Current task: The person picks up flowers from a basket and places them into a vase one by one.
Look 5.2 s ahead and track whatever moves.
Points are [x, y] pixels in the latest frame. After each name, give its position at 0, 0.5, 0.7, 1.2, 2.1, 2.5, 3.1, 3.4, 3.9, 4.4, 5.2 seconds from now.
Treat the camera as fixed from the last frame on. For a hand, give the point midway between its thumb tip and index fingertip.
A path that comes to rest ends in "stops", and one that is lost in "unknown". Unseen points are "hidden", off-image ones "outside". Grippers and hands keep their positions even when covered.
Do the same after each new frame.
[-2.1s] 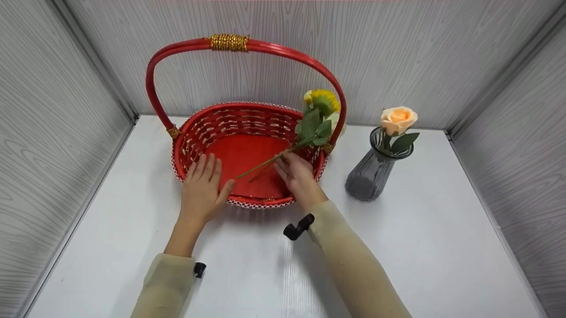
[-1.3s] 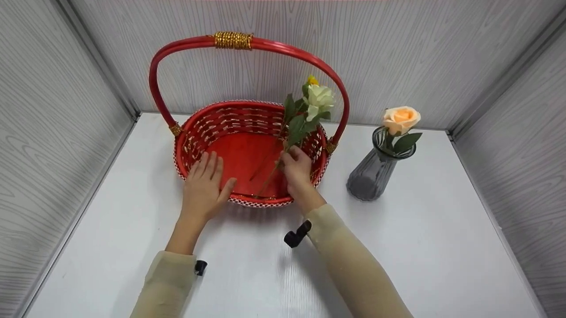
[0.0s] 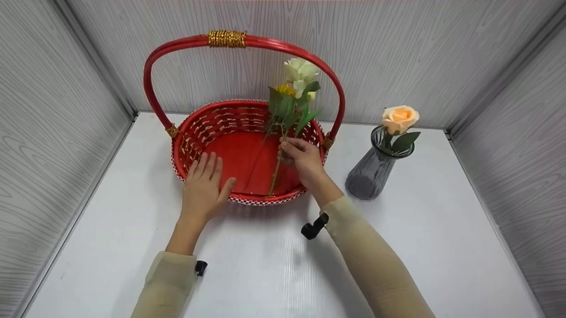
white rose: [294, 109] [290, 110] [294, 114] [302, 125] [338, 133] [380, 135] [429, 120] [440, 110] [452, 83] [482, 84] [480, 72]
right hand: [278, 138] [287, 147] [293, 152] [307, 164] [323, 171] [342, 167] [377, 151] [386, 142] [400, 116] [420, 106] [422, 107]

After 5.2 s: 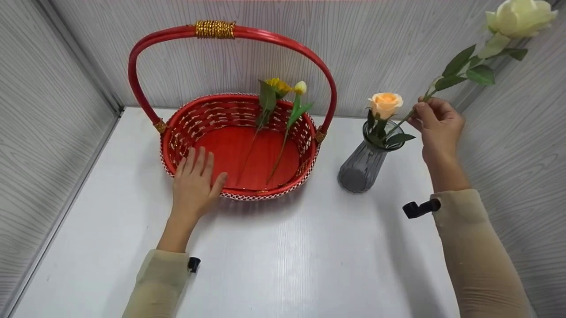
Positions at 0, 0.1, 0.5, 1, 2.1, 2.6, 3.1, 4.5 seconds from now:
white rose: [470, 64] [460, 64] [434, 72] [430, 79] [413, 101] [411, 113] stops
right hand: [413, 99] [407, 102] [396, 110] [394, 113] [392, 124] [375, 139] [326, 152] [287, 127]

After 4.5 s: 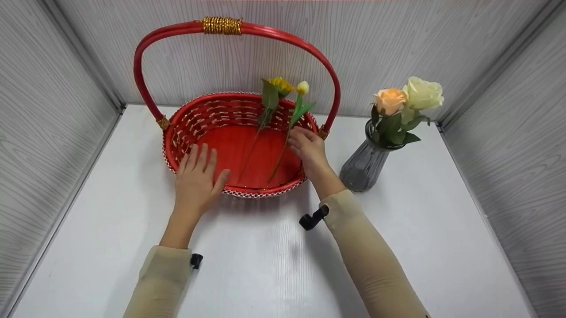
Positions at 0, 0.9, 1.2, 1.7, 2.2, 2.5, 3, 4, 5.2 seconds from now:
right hand: [290, 126] [291, 126] [290, 126] [286, 128] [284, 129] [281, 129] [279, 130] stops

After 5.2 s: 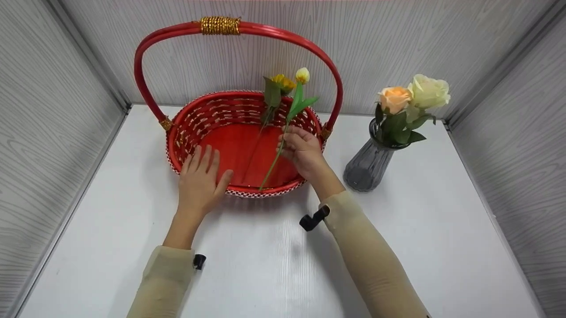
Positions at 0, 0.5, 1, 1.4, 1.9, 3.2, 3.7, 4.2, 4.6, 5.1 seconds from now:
pale yellow tulip: [292, 113] [297, 123] [308, 131] [312, 137] [316, 140] [364, 138] [387, 133] [426, 127] [459, 125] [492, 127]
right hand: [280, 129] [288, 140] [299, 150] [303, 157] [307, 163] [340, 160] [361, 149] [389, 139] [417, 133] [443, 128]

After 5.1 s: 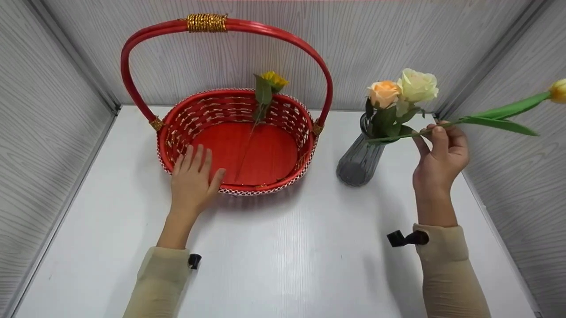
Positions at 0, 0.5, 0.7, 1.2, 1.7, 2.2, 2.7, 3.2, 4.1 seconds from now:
pale yellow tulip: [478, 118] [495, 116] [481, 113] [464, 106] [451, 106] [441, 103] [436, 101] [431, 99] [423, 109]
right hand: [431, 121] [445, 117] [435, 118] [416, 116] [405, 117] [402, 116] [400, 114] [397, 111] [391, 123]

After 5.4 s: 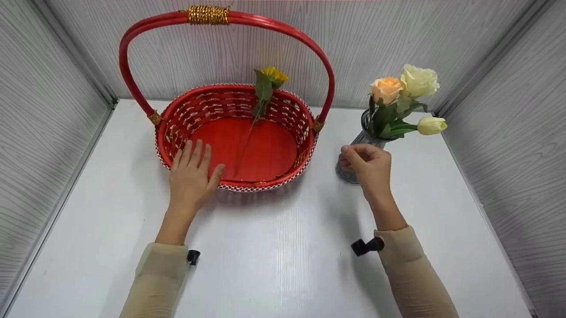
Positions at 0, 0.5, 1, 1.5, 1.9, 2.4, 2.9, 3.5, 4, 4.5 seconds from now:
right hand: [339, 144] [311, 138] [288, 133] [270, 130] [261, 124] [252, 114] [256, 112] [257, 117] [256, 119] [253, 121]

